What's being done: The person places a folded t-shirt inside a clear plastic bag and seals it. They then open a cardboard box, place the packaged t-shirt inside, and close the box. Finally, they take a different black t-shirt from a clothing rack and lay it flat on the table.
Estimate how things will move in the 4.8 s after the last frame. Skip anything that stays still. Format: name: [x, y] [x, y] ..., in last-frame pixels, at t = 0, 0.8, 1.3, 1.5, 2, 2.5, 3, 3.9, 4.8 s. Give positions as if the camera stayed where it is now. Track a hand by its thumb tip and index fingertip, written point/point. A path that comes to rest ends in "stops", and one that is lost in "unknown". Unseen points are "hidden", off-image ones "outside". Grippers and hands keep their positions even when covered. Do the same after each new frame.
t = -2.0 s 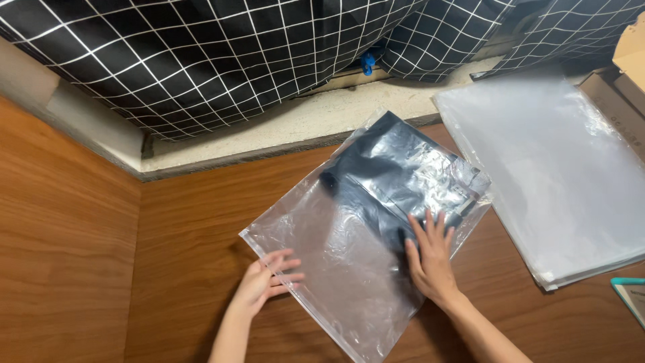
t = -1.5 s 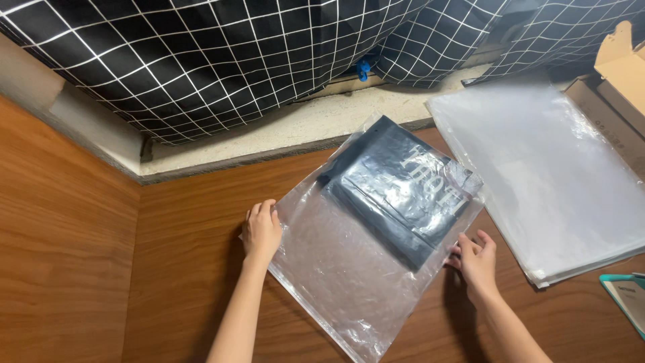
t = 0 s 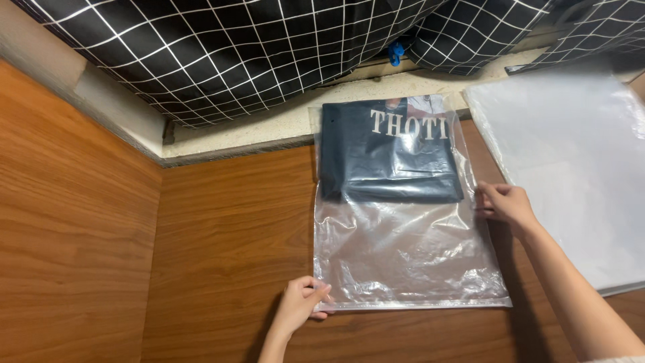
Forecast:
left hand: [328, 285]/[327, 294] [345, 308]/[349, 311] [356, 305]/[360, 310] [359, 305]/[364, 307] [374, 306]/[377, 308] [368, 304]/[372, 305] [387, 300]/[391, 308] [401, 298]/[405, 305] [400, 299]/[403, 305]
right hand: [478, 183]/[476, 194] [480, 303]/[465, 305] [417, 308]/[407, 313] [391, 308]/[383, 316] [383, 306]/[380, 317] [414, 301]/[396, 312] [416, 300]/[393, 307] [427, 297]/[410, 307] [445, 294]/[439, 304]

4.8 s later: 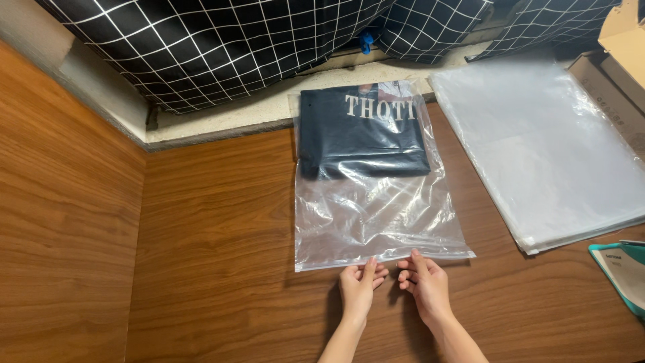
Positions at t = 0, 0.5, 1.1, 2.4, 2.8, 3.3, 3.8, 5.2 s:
left hand: [373, 258]/[377, 264] [372, 258]/[377, 265] [362, 259]/[368, 266] [398, 257]/[404, 267] [423, 262]/[427, 268] [424, 264]/[427, 270] [431, 264]/[435, 271] [302, 261]/[315, 259]
right hand: [413, 250]/[408, 260] [412, 249]/[405, 260] [429, 252]/[412, 266] [461, 257]/[454, 276] [457, 258]/[451, 277] [447, 260]/[439, 276] [450, 259]/[436, 273] [462, 258]/[448, 271]

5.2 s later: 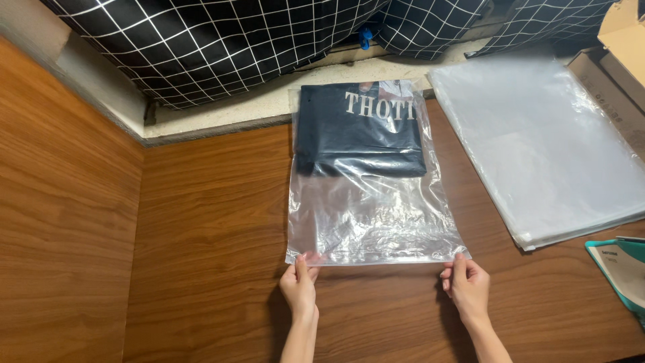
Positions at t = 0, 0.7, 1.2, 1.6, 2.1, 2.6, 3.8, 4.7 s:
clear plastic bag with folded black t-shirt: [366, 171] [365, 172] [378, 174] [397, 195] [416, 212] [413, 212] [424, 226] [424, 226]
left hand: [299, 256]/[312, 254] [323, 261]/[326, 259] [304, 256]/[310, 251] [301, 258]/[306, 250] [298, 269]/[302, 257] [281, 286]/[293, 271] outside unknown
right hand: [458, 253]/[444, 267] [431, 252]/[419, 267] [465, 246]/[460, 260] [497, 266]/[483, 281] [540, 294]/[519, 308] [528, 297]/[514, 317] [508, 300]/[483, 308] outside

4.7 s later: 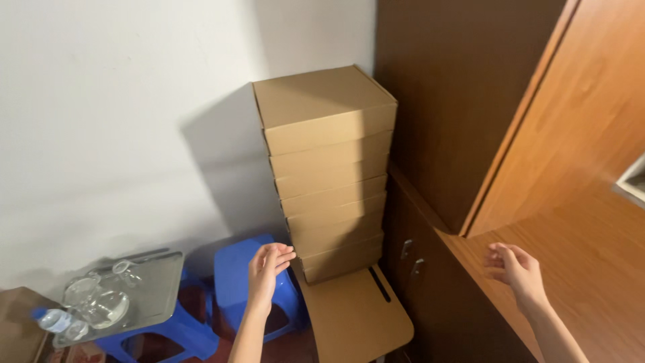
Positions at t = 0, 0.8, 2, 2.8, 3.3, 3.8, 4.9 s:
brown cardboard mailer box: [324, 103] [324, 103] [331, 95] [315, 104] [338, 162] [441, 279] [589, 304]
left hand: [275, 247]/[285, 249] [263, 147]/[263, 146] [270, 116]/[267, 126] [220, 124]/[226, 128] [233, 168]/[245, 166] [305, 238]/[308, 241] [471, 241]/[469, 247]
right hand: [494, 247]/[488, 250] [401, 128]/[402, 133] [397, 83]/[397, 95] [404, 120]/[405, 124] [436, 217]/[432, 221] outside outside

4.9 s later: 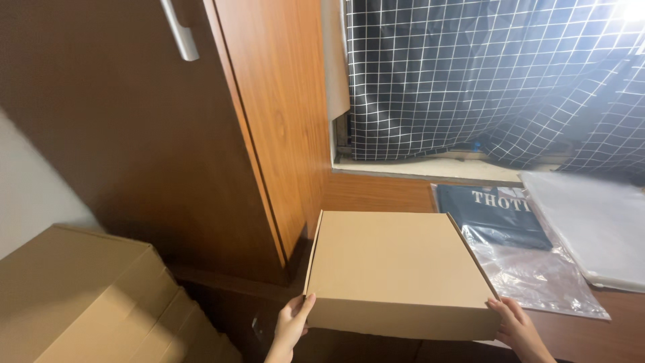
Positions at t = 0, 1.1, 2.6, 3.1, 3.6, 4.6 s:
brown cardboard mailer box: [395, 268] [388, 232] [386, 236] [387, 229] [388, 227] [380, 179]
left hand: [312, 294]/[312, 295] [326, 243]/[324, 255] [320, 246]/[312, 249] [314, 237]/[312, 244] [299, 209]/[317, 220] [313, 121]/[319, 116]
right hand: [493, 302]/[492, 301] [468, 245]/[461, 242] [453, 257]/[443, 261] [469, 248]/[454, 267] [482, 226]/[467, 227] [463, 121]/[455, 119]

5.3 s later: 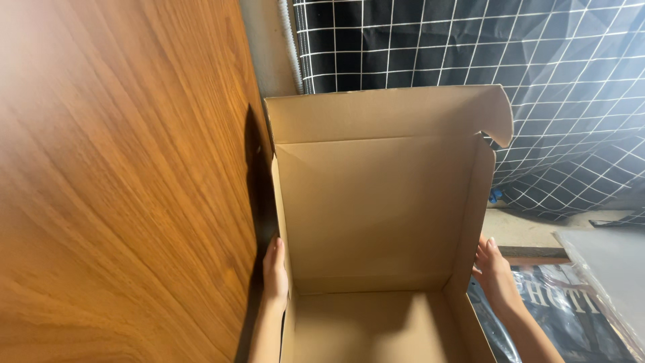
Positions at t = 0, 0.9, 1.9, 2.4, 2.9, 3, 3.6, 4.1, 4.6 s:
clear plastic bag with folded black t-shirt: [554, 328] [554, 328] outside outside outside outside [574, 361] [606, 357] outside
brown cardboard mailer box: [375, 277] [368, 289] stops
left hand: [279, 241]/[280, 230] [393, 286]/[394, 271] outside/[502, 354] outside outside outside [545, 358]/outside [594, 358]/outside outside
right hand: [489, 238]/[461, 226] [595, 323]/[580, 324] outside outside outside outside outside outside outside

